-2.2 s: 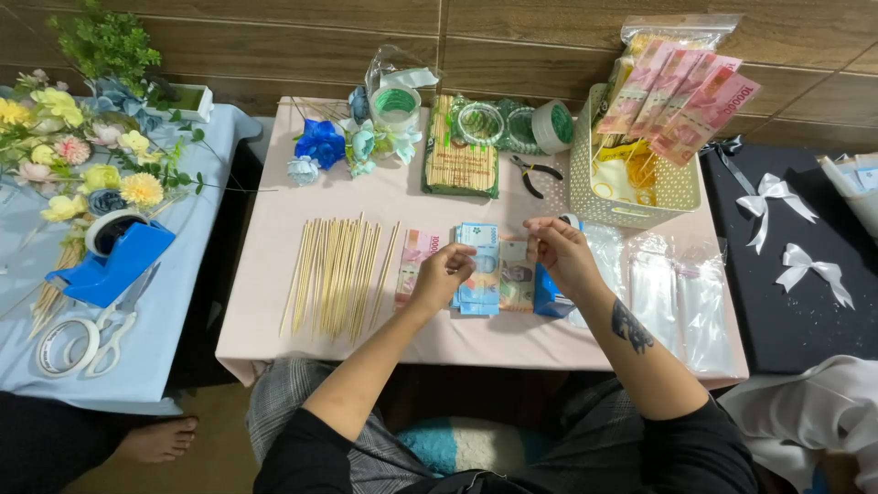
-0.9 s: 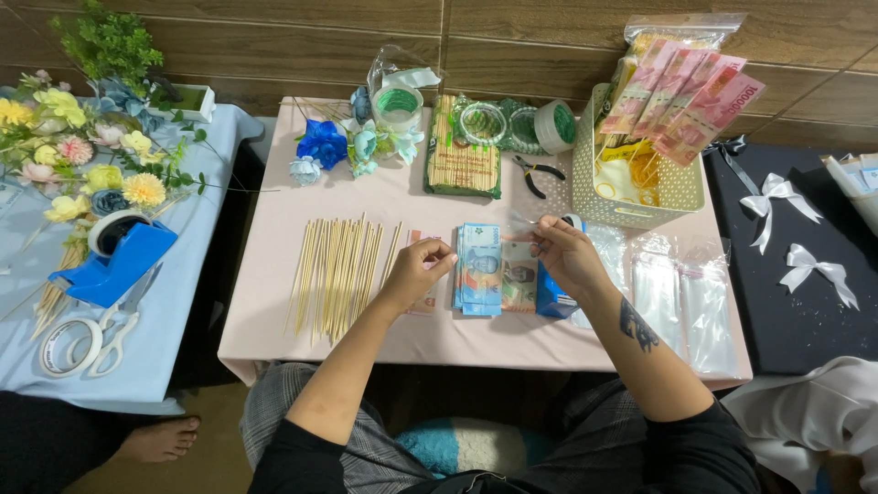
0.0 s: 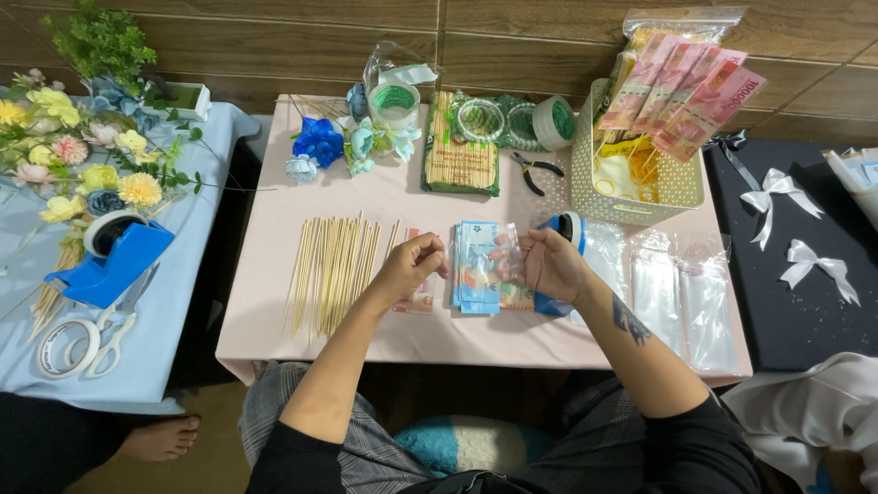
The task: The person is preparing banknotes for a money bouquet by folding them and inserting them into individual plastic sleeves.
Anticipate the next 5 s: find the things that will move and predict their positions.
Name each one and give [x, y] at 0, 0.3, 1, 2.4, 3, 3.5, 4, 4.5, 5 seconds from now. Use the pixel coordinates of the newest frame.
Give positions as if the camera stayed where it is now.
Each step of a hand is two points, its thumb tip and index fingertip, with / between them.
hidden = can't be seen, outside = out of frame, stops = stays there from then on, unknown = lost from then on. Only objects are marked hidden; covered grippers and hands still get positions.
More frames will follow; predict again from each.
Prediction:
clear plastic sleeve: [486, 255] [481, 257] [488, 258] [484, 267] [484, 254] [480, 274] [461, 233] [385, 219] [335, 208]
left hand: [440, 256]/[442, 263] [437, 257]/[441, 262] [450, 249]/[453, 244] [467, 255]/[466, 250] [456, 250]/[459, 258] [455, 284]/[449, 278] [406, 213]/[410, 213] [400, 215]/[408, 200] [354, 201]/[359, 185]
right hand: [532, 233]/[497, 243] [535, 224]/[505, 246] [518, 242]/[535, 245] [502, 255]/[500, 253] [525, 231]/[523, 234] [520, 247]/[522, 215] [509, 236]/[509, 222] [473, 230]/[467, 222] [429, 259]/[437, 230]

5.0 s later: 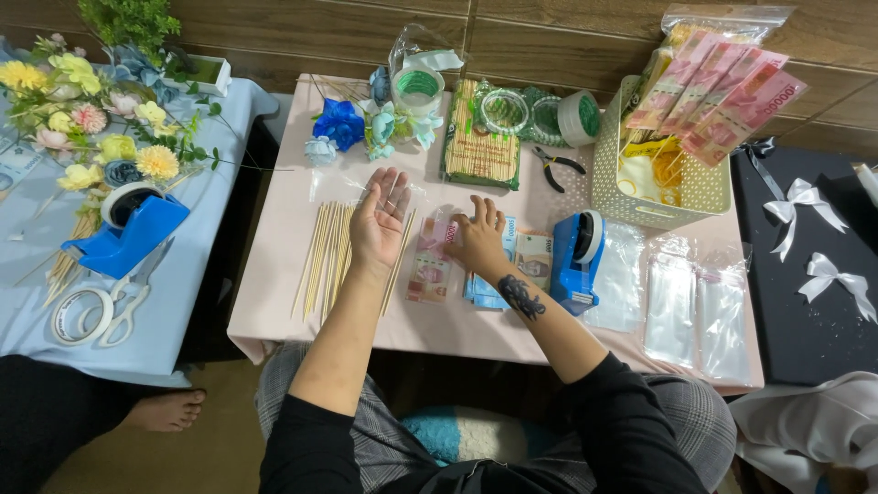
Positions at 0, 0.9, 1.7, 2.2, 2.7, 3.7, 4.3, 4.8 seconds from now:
clear plastic sleeve: [357, 192] [364, 192] [397, 204] [414, 211] [405, 201] [410, 206] [420, 199] [395, 189]
pink 100,000 rupiah banknote: [432, 259] [432, 259] [497, 234] [485, 234] [514, 236] [493, 241] [497, 255] [489, 236]
left hand: [377, 186]/[382, 170] [379, 187]/[381, 174] [424, 201]/[423, 187] [441, 204]/[447, 194] [431, 198]/[437, 192] [448, 210]/[441, 200] [467, 229]/[455, 206] [446, 211]/[432, 193]
right hand: [445, 249]/[455, 221] [456, 234]/[470, 206] [505, 211]/[504, 204] [480, 223]/[479, 229] [511, 213]/[524, 191] [492, 228]/[505, 199] [487, 240]/[493, 206] [518, 243]/[519, 239]

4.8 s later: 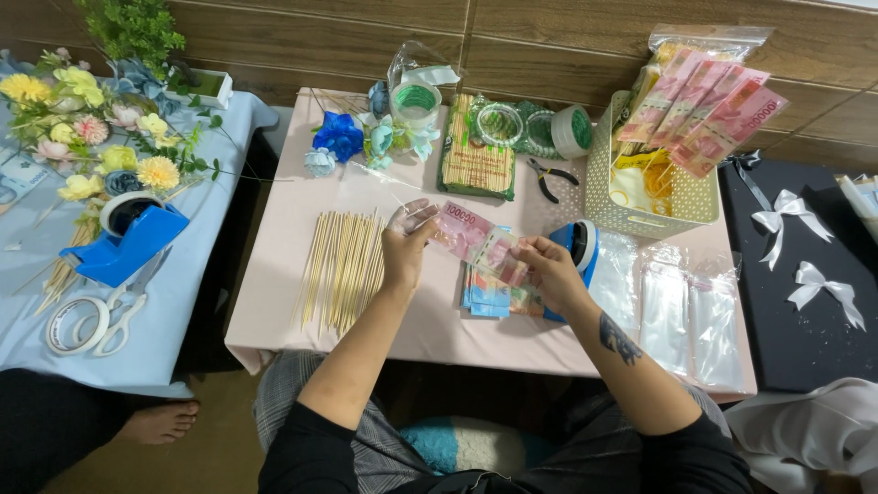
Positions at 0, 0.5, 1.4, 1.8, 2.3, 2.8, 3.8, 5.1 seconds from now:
clear plastic sleeve: [391, 199] [415, 214] [415, 219] [412, 217] [417, 214] [416, 220] [428, 218] [421, 223]
pink 100,000 rupiah banknote: [483, 244] [500, 253] [500, 251] [500, 251] [499, 249] [495, 252] [495, 259] [486, 256]
left hand: [441, 221]/[428, 202] [460, 238]/[448, 214] [460, 233]/[447, 217] [460, 237]/[446, 216] [463, 235]/[448, 216] [449, 232]/[439, 226] [462, 230]/[457, 220] [457, 236]/[457, 236]

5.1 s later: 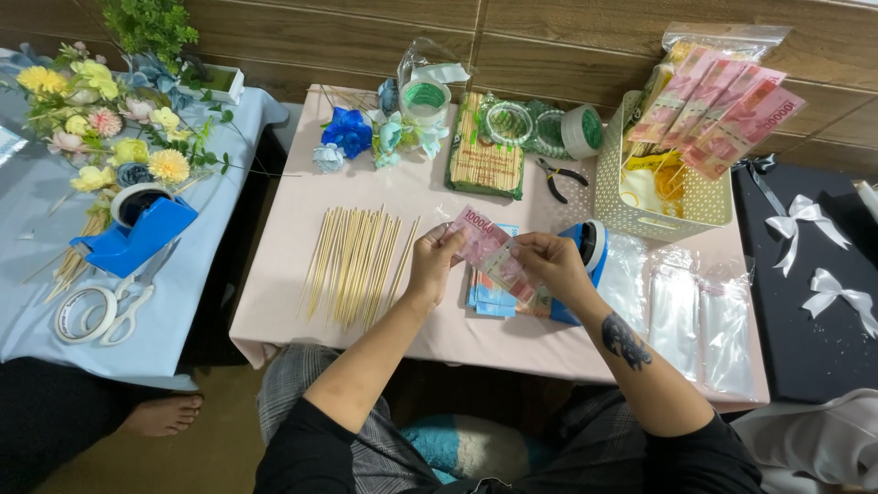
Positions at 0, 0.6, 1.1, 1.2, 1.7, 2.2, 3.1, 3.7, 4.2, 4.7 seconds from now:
clear plastic sleeve: [428, 220] [421, 216] [436, 221] [435, 218] [441, 222] [440, 217] [449, 221] [451, 224] [444, 219] [445, 218]
pink 100,000 rupiah banknote: [492, 254] [475, 236] [471, 236] [471, 233] [471, 233] [472, 231] [471, 233] [465, 232] stops
left hand: [464, 233]/[464, 233] [447, 223]/[444, 223] [464, 231]/[461, 229] [467, 227]/[459, 221] [472, 236]/[462, 230] [461, 230]/[451, 226] [476, 236]/[463, 222] [475, 242]/[461, 230] [463, 234]/[458, 235] [453, 226]/[450, 225]

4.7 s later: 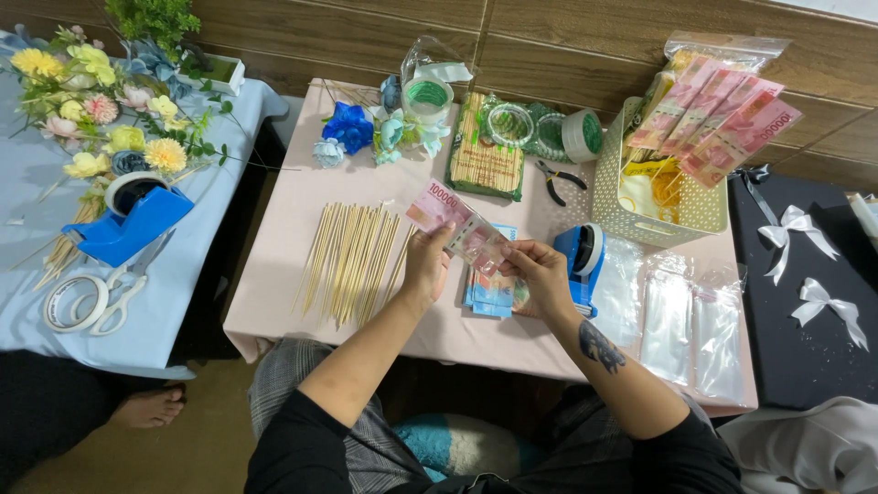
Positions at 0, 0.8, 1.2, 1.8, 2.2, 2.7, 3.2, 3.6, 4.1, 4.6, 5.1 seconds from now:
clear plastic sleeve: [446, 217] [447, 222] [447, 222] [447, 226] [446, 228] [440, 224] [446, 226] [453, 232] [443, 217] [458, 228] [463, 230]
pink 100,000 rupiah banknote: [461, 231] [459, 230] [460, 231] [456, 233] [456, 234] [447, 225] [450, 227] [458, 234] [446, 218] [461, 229] [466, 232]
left hand: [453, 224]/[450, 223] [465, 234]/[456, 224] [466, 231]/[455, 221] [468, 233]/[459, 224] [480, 240]/[472, 236] [450, 219]/[451, 218] [454, 221]/[459, 222] [479, 229]/[479, 242] [451, 212]/[451, 229] [464, 226]/[464, 238] [449, 218]/[453, 223]
right hand: [503, 251]/[503, 247] [504, 251]/[508, 252] [505, 250]/[508, 251] [503, 250]/[506, 253] [505, 253]/[508, 252] [513, 246]/[506, 245] [518, 238]/[509, 226] [502, 250]/[514, 247] [527, 237]/[530, 236] [504, 250]/[506, 248] [514, 239]/[511, 242]

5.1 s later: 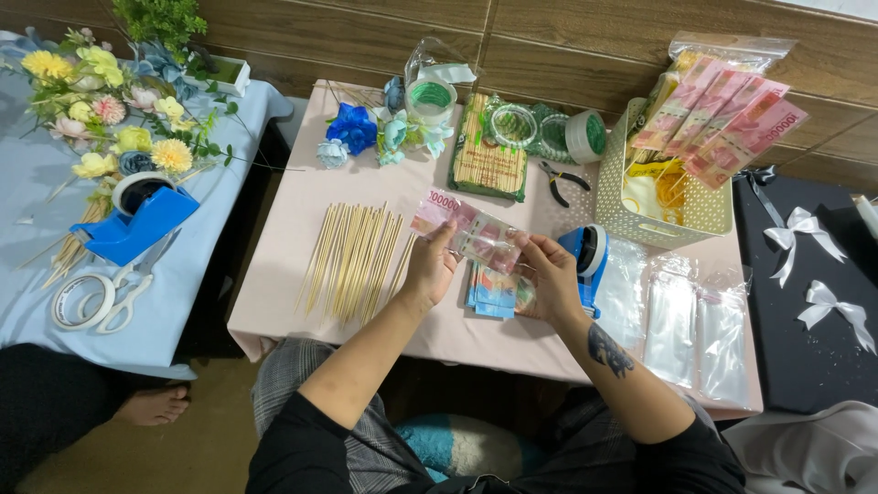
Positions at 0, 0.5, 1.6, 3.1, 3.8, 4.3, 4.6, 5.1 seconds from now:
clear plastic sleeve: [466, 231] [477, 232] [470, 241] [483, 233] [470, 245] [471, 251] [479, 244] [466, 242]
pink 100,000 rupiah banknote: [469, 232] [480, 233] [472, 242] [484, 235] [470, 246] [471, 252] [479, 245] [466, 242]
left hand: [452, 218]/[456, 223] [447, 220]/[446, 214] [432, 216]/[439, 212] [397, 255]/[399, 251] [462, 243]/[461, 236] [472, 255]/[472, 246] [443, 231]/[445, 223] [483, 244]/[467, 229]
right hand: [517, 239]/[514, 242] [523, 238]/[520, 241] [514, 249]/[513, 246] [509, 248]/[507, 245] [484, 264]/[490, 267] [480, 268]/[490, 269] [486, 263]/[498, 261] [483, 272]/[479, 249]

